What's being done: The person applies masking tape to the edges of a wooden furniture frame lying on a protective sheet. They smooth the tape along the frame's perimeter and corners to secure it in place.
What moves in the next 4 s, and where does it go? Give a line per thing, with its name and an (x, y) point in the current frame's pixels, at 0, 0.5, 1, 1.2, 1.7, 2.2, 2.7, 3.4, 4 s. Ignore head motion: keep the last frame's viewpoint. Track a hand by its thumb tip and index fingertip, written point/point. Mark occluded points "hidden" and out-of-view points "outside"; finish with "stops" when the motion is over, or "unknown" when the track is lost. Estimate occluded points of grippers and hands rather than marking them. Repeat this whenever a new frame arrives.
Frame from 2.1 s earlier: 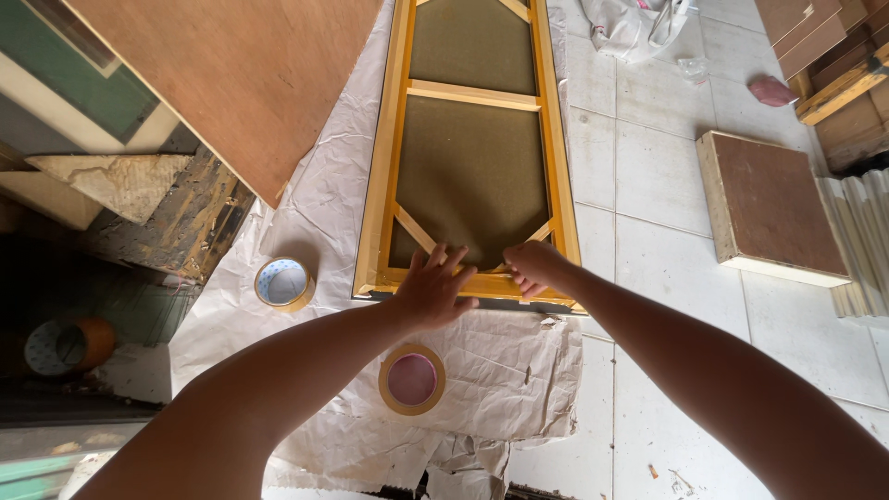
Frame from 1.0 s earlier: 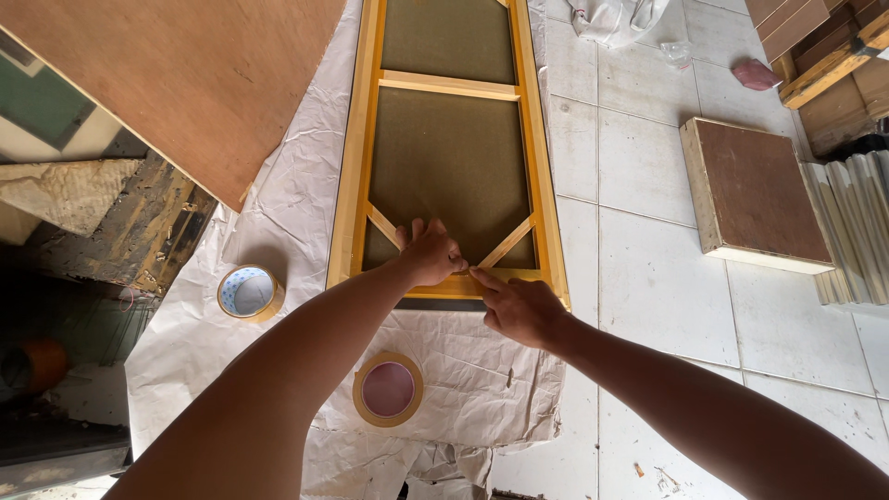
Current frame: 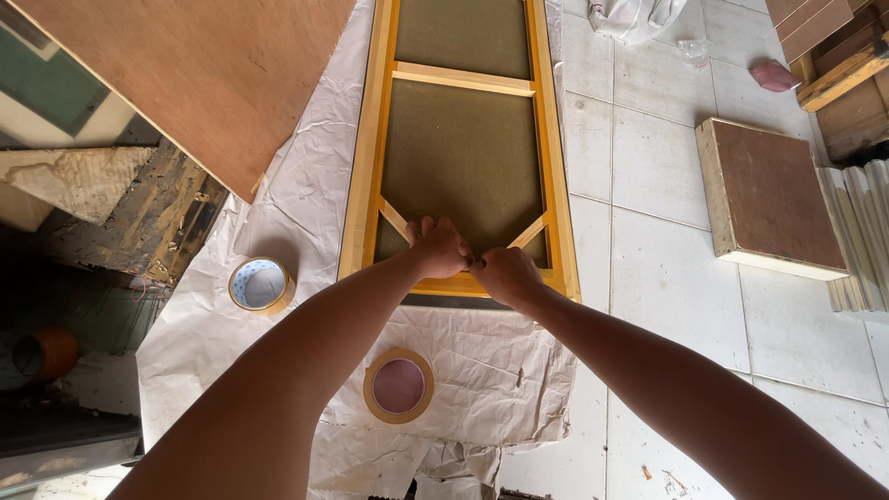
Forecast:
left hand: (480, 272)/(469, 270) (463, 251)/(466, 232) (470, 304)/(470, 275) (477, 301)/(473, 278) (484, 324)/(482, 280) (444, 301)/(465, 267) (489, 311)/(496, 274) (471, 318)/(500, 273) (475, 320)/(493, 282)
right hand: (471, 267)/(482, 283) (504, 279)/(511, 287) (513, 281)/(522, 299) (519, 282)/(528, 300) (518, 295)/(526, 315) (498, 289)/(511, 309) (521, 275)/(520, 289) (515, 265)/(518, 276) (502, 268)/(507, 285)

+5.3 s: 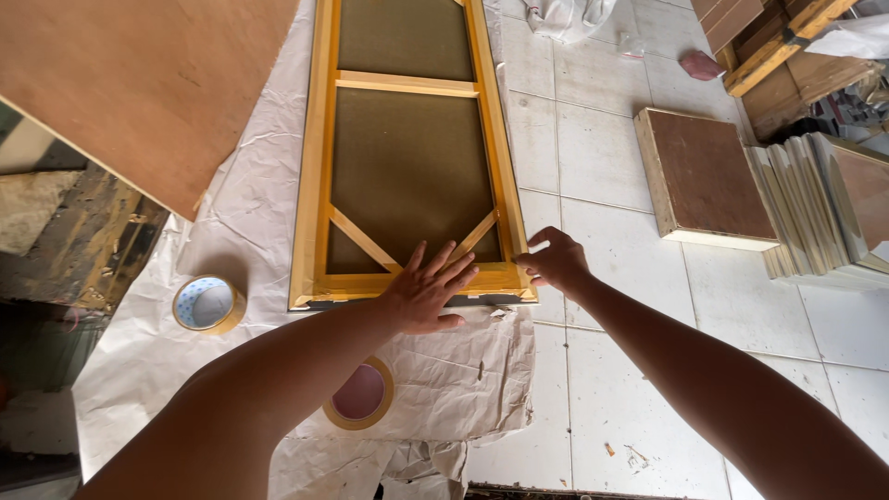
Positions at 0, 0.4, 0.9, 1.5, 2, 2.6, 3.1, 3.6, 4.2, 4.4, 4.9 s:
masking tape roll with pink core: (358, 393) (358, 393) (358, 393) (358, 393) (358, 393) (345, 401) (361, 405) (243, 381) (278, 351) stops
small metal razor blade: (515, 261) (507, 259) (505, 259) (506, 264) (490, 356) stops
small crumpled tape scrap: hidden hidden hidden hidden hidden hidden hidden hidden (498, 316) (493, 324) (464, 277)
left hand: (462, 330)/(480, 277) (494, 326)/(505, 273) (490, 326)/(504, 274) (493, 325)/(501, 276) (420, 314)/(424, 266) (314, 357)/(327, 324) (340, 446)/(397, 413) (234, 417)/(276, 361) (397, 371)/(418, 344) (438, 352)/(460, 305) (422, 351)/(443, 296)
right hand: (521, 272)/(530, 257) (511, 265)/(516, 262) (509, 258)/(511, 257) (508, 275)/(510, 271) (447, 332)/(450, 333) (359, 426)/(364, 430) (435, 435)/(414, 446) (365, 343)/(360, 346) (498, 338)/(494, 314) (495, 337)/(485, 324) (466, 277)/(454, 276)

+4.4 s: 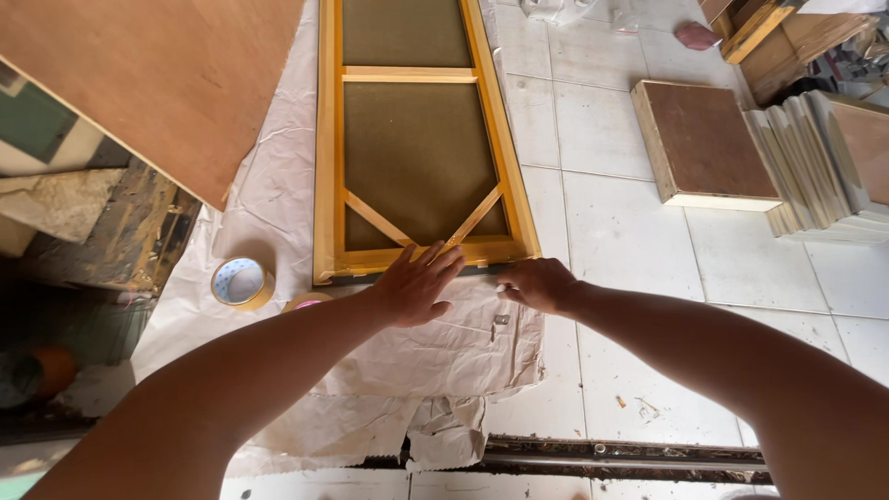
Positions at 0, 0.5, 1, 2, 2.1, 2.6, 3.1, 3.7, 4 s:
tape roll with blue and white core: (242, 283) (242, 283) (242, 283) (242, 283) (242, 283) (242, 283) (242, 283) (235, 289) (233, 315)
small crumpled tape scrap: (503, 287) (473, 243) hidden hidden hidden hidden (485, 243) (324, 274) hidden
left hand: (452, 313)/(470, 269) (437, 314)/(454, 264) (437, 318)/(457, 262) (430, 317)/(452, 264) (430, 317)/(452, 264) (403, 308)/(436, 270) (348, 295)/(360, 275) (259, 338)/(254, 312) (268, 352)/(252, 313)
right hand: (505, 299)/(495, 289) (475, 243)/(463, 244) (472, 243)/(479, 254) (529, 280)/(509, 250) (525, 282)/(508, 252) (468, 247)/(475, 255) (492, 252)/(483, 231) (332, 285)/(329, 277) (370, 282)/(360, 269)

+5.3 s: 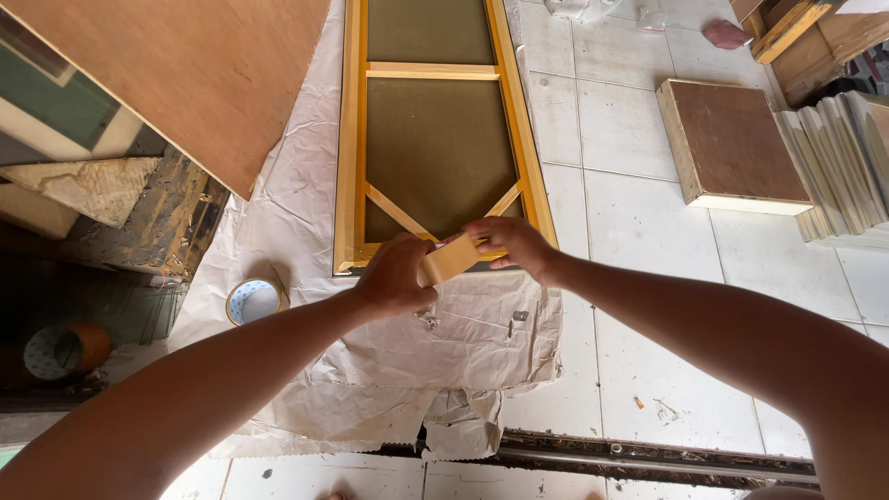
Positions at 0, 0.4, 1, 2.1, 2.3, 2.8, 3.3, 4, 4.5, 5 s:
masking tape roll with pink core: (447, 260) (427, 250) (298, 263) (292, 262) (290, 264) (292, 266) (292, 266) (284, 267) stops
left hand: (439, 300)/(444, 256) (426, 283)/(435, 247) (343, 266)/(310, 265) (337, 274)/(313, 266) (333, 276)/(311, 267) (331, 277)/(311, 268) (333, 277)/(311, 268) (328, 272)/(320, 263) stops
right hand: (481, 241)/(460, 232) (482, 245)/(477, 218) (545, 239)/(545, 235) (557, 267)/(580, 246) (557, 266)/(579, 247) (557, 268)/(575, 248) stops

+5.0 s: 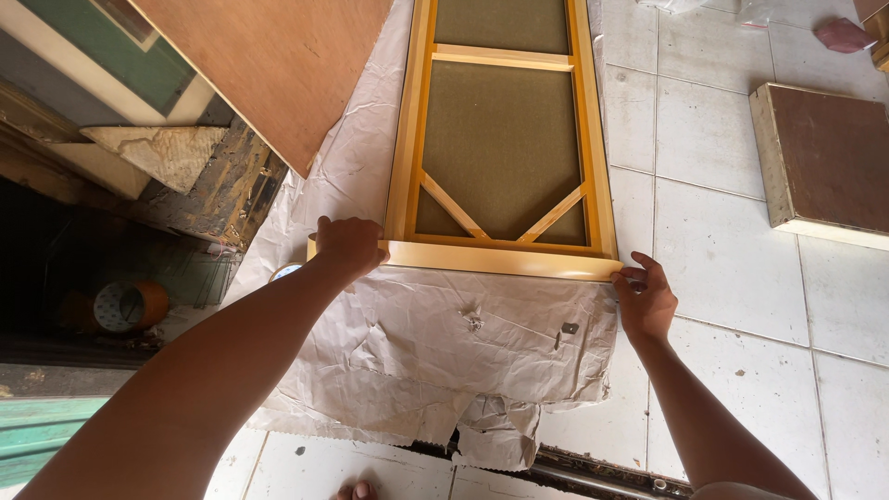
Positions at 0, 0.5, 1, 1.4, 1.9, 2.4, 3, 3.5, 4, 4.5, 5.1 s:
right hand: (619, 283)/(635, 261) (620, 284)/(636, 263) (608, 272)/(631, 262) (610, 281)/(620, 272) (580, 300)/(606, 268) (525, 312)/(541, 268) (436, 305)/(443, 263) (532, 307)/(544, 263) (582, 305)/(601, 269) (619, 285)/(615, 277) (620, 278)/(616, 277)

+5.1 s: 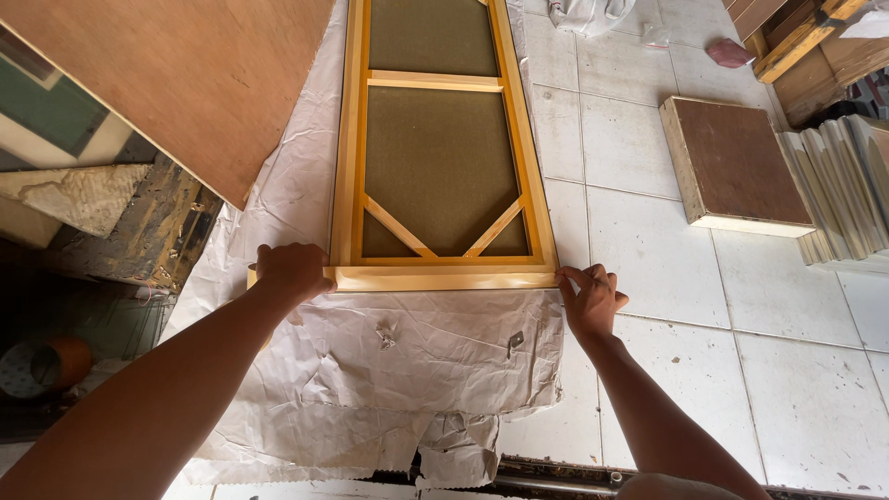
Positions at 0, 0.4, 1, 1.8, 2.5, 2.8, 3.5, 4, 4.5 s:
left hand: (332, 294)/(326, 275) (331, 293)/(325, 275) (330, 293)/(324, 274) (335, 290)/(326, 276) (329, 285)/(308, 267) (331, 284)/(316, 260) (329, 289)/(324, 263) (340, 280)/(344, 248) (468, 324)/(485, 311)
right hand: (562, 282)/(558, 283) (570, 290)/(569, 290) (567, 302)/(559, 287) (438, 319)/(447, 275) (362, 326)/(350, 279) (357, 327)/(342, 281) (350, 336)/(331, 290) (381, 319)/(389, 323) (517, 350)/(537, 337)

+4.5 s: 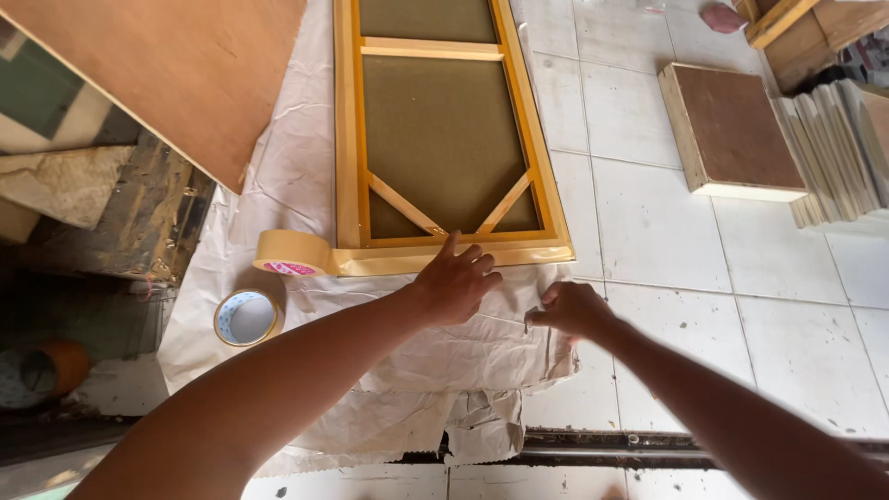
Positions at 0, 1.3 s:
small metal razor blade: (532, 315) (333, 256)
left hand: (481, 302)/(498, 288) (331, 248)/(307, 258)
right hand: (527, 326)/(544, 312) (340, 270)/(343, 280)

